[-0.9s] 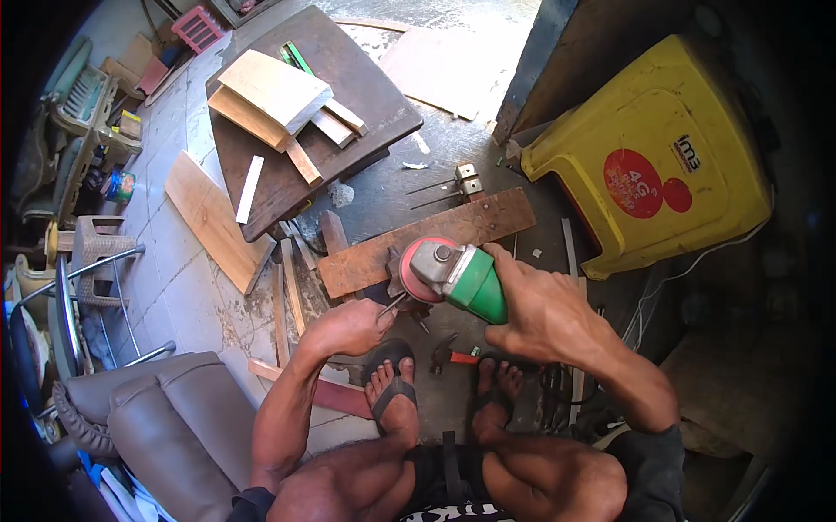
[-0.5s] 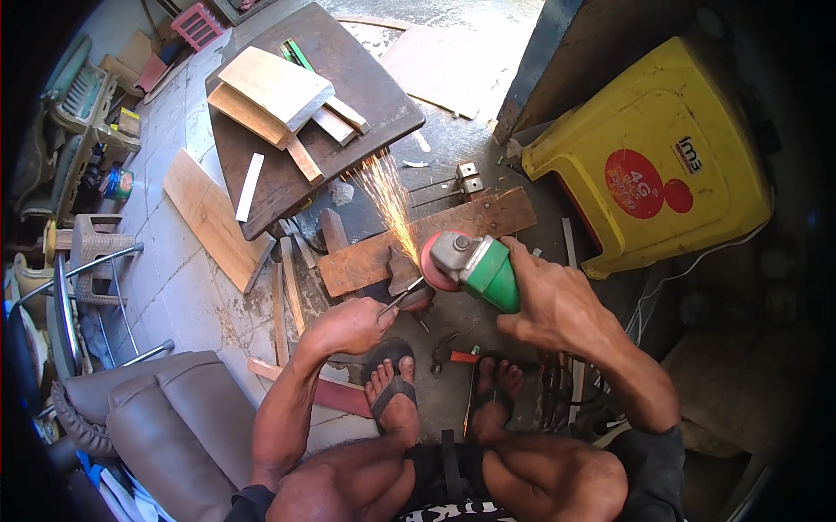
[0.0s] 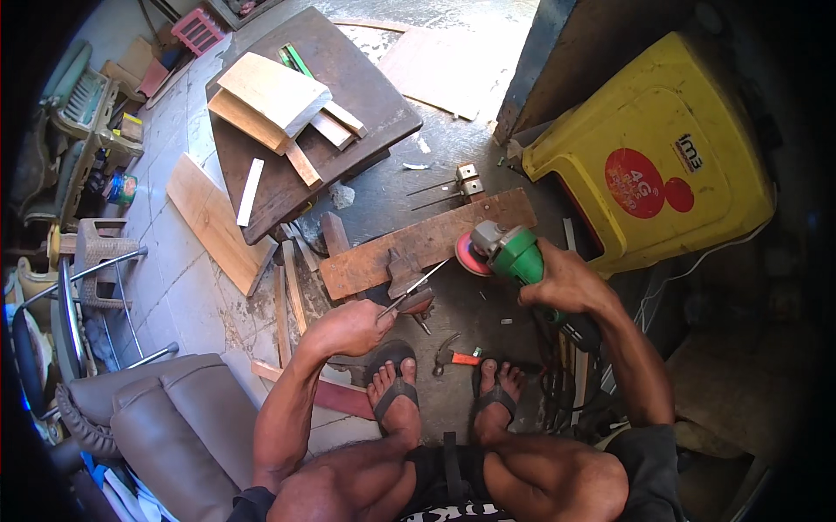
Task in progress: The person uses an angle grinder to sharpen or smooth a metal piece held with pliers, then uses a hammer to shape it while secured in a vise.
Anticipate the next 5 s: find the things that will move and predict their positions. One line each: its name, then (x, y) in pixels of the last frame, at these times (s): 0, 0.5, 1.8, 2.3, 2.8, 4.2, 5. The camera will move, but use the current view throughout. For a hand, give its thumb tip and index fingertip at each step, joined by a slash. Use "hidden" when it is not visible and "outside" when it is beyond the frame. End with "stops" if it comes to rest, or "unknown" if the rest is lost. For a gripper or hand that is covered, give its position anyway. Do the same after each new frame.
green angle grinder: (506, 251) (487, 256) (463, 275) (517, 267) (496, 275) (460, 293) (459, 286)
left hand: (394, 314)/(377, 328) (396, 313)/(378, 327) (398, 313)/(378, 323) (402, 318)/(380, 313) stops
right hand: (528, 299)/(533, 249) (513, 307)/(524, 233) (496, 328)/(504, 244) (529, 324)/(553, 250) (506, 330)/(533, 258) (479, 348)/(502, 268) (488, 346)/(501, 261)

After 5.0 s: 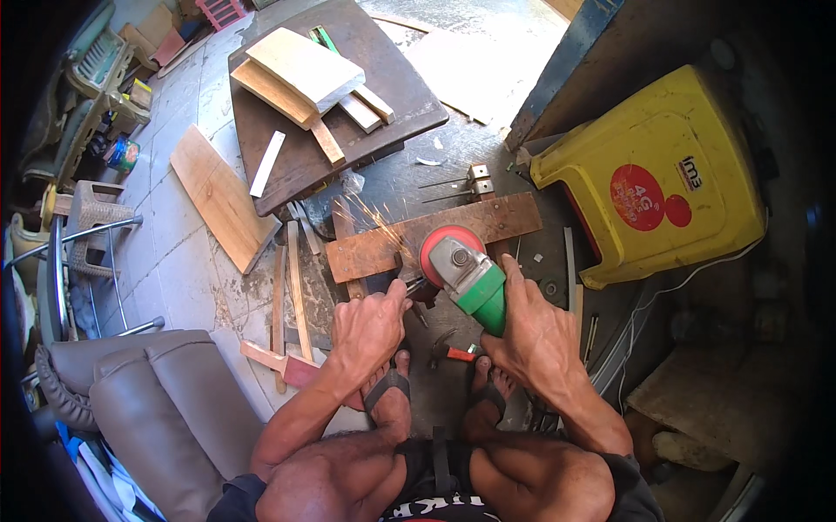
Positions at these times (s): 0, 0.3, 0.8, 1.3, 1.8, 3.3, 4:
green angle grinder: (470, 277) (470, 278) (472, 278) (464, 280) (464, 284) (465, 284) (538, 298)
right hand: (493, 337)/(513, 255) (491, 339)/(513, 258) (490, 338)/(517, 257) (487, 340)/(510, 257) (482, 345)/(509, 261) (483, 345)/(511, 262) (530, 339)/(529, 293)

